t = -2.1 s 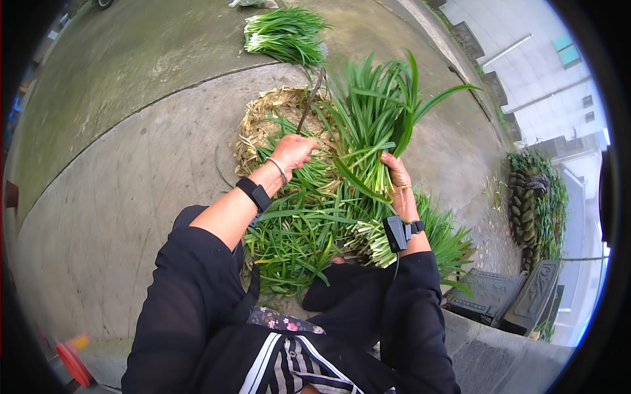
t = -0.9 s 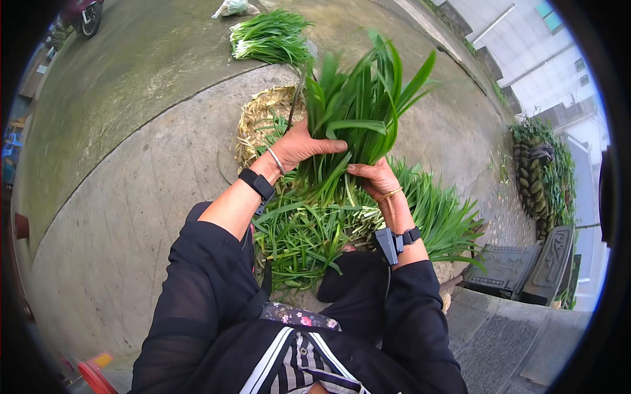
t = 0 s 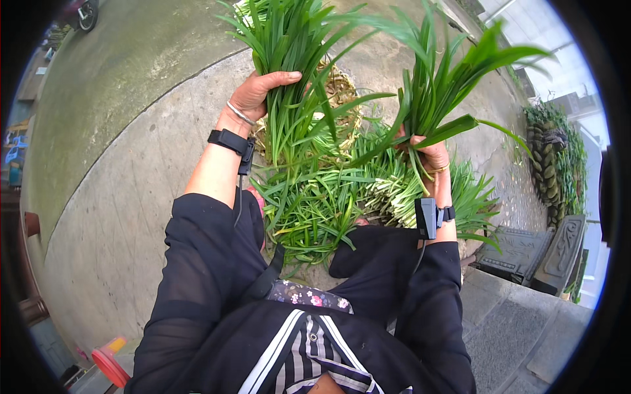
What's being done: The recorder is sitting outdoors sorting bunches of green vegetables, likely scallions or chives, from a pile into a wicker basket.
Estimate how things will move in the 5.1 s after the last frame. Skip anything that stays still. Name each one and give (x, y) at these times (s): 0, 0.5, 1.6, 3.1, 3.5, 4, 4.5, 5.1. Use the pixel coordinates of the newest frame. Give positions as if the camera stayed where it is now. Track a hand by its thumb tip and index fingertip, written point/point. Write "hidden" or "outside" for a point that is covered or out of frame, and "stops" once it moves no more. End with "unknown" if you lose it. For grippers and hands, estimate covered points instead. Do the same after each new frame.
bunch of long green chives: (290, 84) (302, 85) (340, 102) (293, 78) (298, 78) (338, 95) stops
left hand: (297, 76)/(304, 67) (305, 73)/(316, 73) (325, 80)/(337, 86) (286, 67)/(311, 66) (282, 64)/(320, 59) (324, 75)/(335, 77) (328, 96)/(335, 91) (333, 90)/(339, 83)
right hand: (412, 141)/(406, 116) (398, 122)/(390, 114) (367, 121)/(368, 112) (392, 110)/(393, 107) (388, 117)/(387, 114) (350, 131)/(353, 111) (361, 124)/(364, 105) (357, 128)/(362, 102)

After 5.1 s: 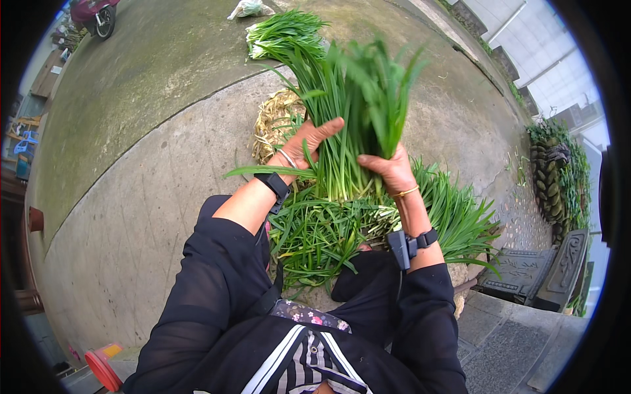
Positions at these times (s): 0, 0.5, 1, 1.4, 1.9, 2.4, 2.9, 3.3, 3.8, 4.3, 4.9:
bunch of long green chives: (345, 123) (326, 124) (335, 127) (321, 112) (341, 122) (313, 117) (313, 115) (337, 130) (337, 132) (308, 116) (315, 121)
left hand: (340, 122)/(347, 115) (329, 122)/(335, 121) (340, 130)/(351, 125) (333, 131)/(337, 119) (344, 133)/(346, 123) (322, 115)/(329, 115) (325, 117)/(334, 114) (352, 144)/(352, 134) (354, 150)/(356, 136) (319, 118)/(322, 115) (327, 119)/(329, 120)
right hand: (362, 158)/(367, 133) (381, 148)/(371, 135) (371, 148)/(368, 135) (394, 147)/(393, 134) (355, 149)/(363, 132) (387, 145)/(385, 140) (392, 145)/(390, 136) (377, 140)/(381, 129) (381, 135)/(388, 127) (411, 144)/(409, 133) (414, 154)/(401, 117)

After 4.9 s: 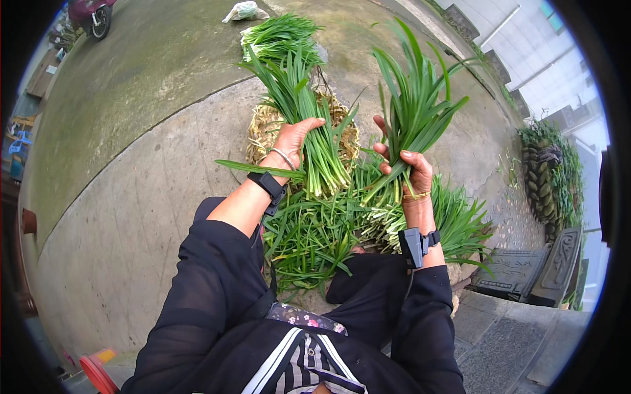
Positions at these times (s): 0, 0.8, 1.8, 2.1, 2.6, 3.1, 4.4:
bunch of long green chives: (310, 123) (330, 117) (332, 118) (334, 118) (332, 118) (324, 115) (320, 113)
left hand: (322, 121)/(324, 122) (339, 124)/(339, 117) (337, 124)/(337, 116) (341, 131)/(342, 119) (349, 140)/(351, 133) (338, 123)/(339, 117) (336, 123)/(338, 117)
right hand: (407, 155)/(395, 118) (357, 154)/(350, 147) (359, 157)/(360, 139) (357, 163)/(354, 147) (342, 173)/(345, 128) (337, 149)/(366, 120) (348, 145)/(348, 139)

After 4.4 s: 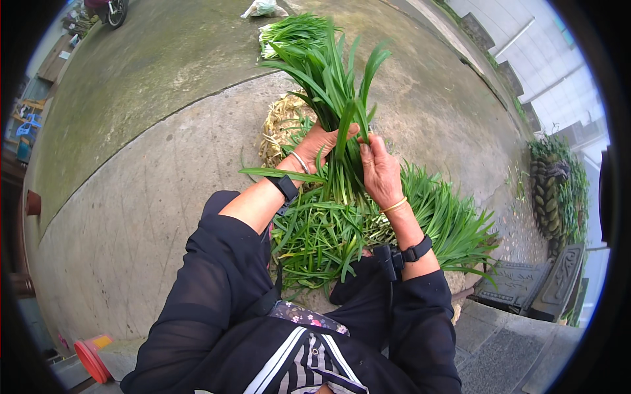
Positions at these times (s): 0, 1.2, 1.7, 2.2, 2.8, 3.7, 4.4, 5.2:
bunch of long green chives: (337, 113) (292, 98) (326, 101) (325, 100) (310, 97) (349, 125) (345, 128) (332, 115)
left hand: (353, 125)/(355, 119) (300, 86)/(302, 85) (344, 106)/(340, 99) (330, 95)/(336, 95) (297, 78)/(309, 78) (351, 118)/(356, 118) (350, 118)/(357, 123) (342, 114)/(355, 123)
right hand: (363, 148)/(363, 141) (361, 201)/(356, 187) (352, 157)/(359, 150) (361, 164)/(365, 157) (382, 171)/(384, 162) (377, 149)/(372, 136) (362, 149)/(358, 132) (392, 141)/(395, 126)

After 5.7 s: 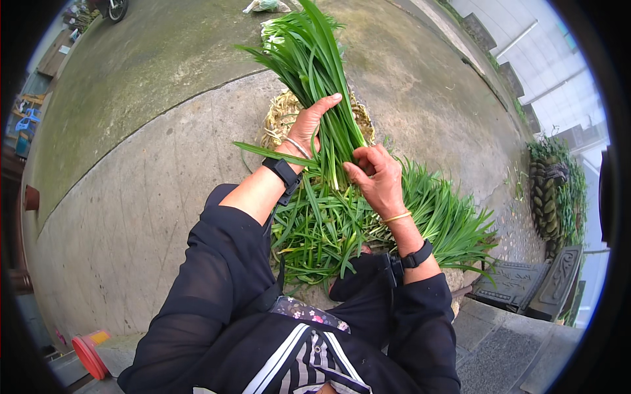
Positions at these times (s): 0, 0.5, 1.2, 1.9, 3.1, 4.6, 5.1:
bunch of long green chives: (327, 100) (329, 103) (345, 118) (335, 104) (318, 96) (326, 106) (369, 125)
left hand: (333, 96)/(342, 103) (319, 84)/(342, 97) (355, 119)/(359, 117) (336, 92)/(348, 95) (317, 79)/(329, 83) (337, 94)/(334, 94) (370, 117)/(360, 105)
right hand: (349, 168)/(357, 157) (375, 155)/(373, 155) (385, 137)/(382, 130) (395, 134)/(387, 125) (367, 165)/(369, 159) (330, 181)/(376, 125) (363, 161)/(356, 142)

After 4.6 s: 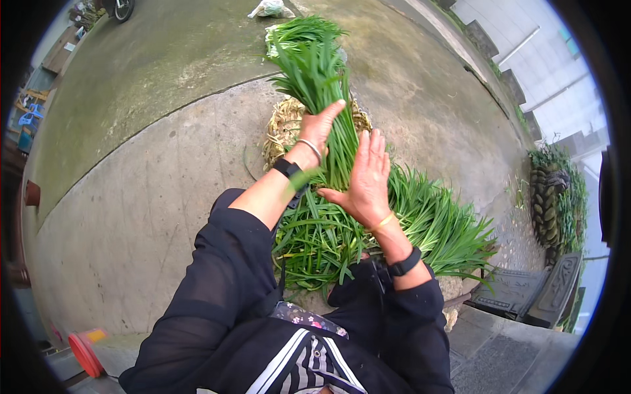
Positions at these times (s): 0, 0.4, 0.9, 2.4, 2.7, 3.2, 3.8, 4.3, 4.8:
bunch of long green chives: (329, 113) (372, 133) (389, 133) (385, 138) (380, 143) (383, 143) (381, 139) (372, 133) (372, 138)
left hand: (341, 101)/(338, 101) (373, 124)/(363, 113) (366, 132)/(351, 135) (363, 145)/(375, 139) (372, 160)/(377, 144) (370, 156)/(376, 144) (375, 157)/(383, 158) (371, 154)/(380, 152) (373, 164)/(380, 155)
right hand: (332, 188)/(379, 133) (365, 168)/(359, 149) (395, 171)/(365, 152) (406, 183)/(390, 160) (390, 169)/(385, 155) (389, 170)/(385, 165) (394, 153)/(384, 143) (399, 149)/(392, 147) (396, 151)/(399, 151)

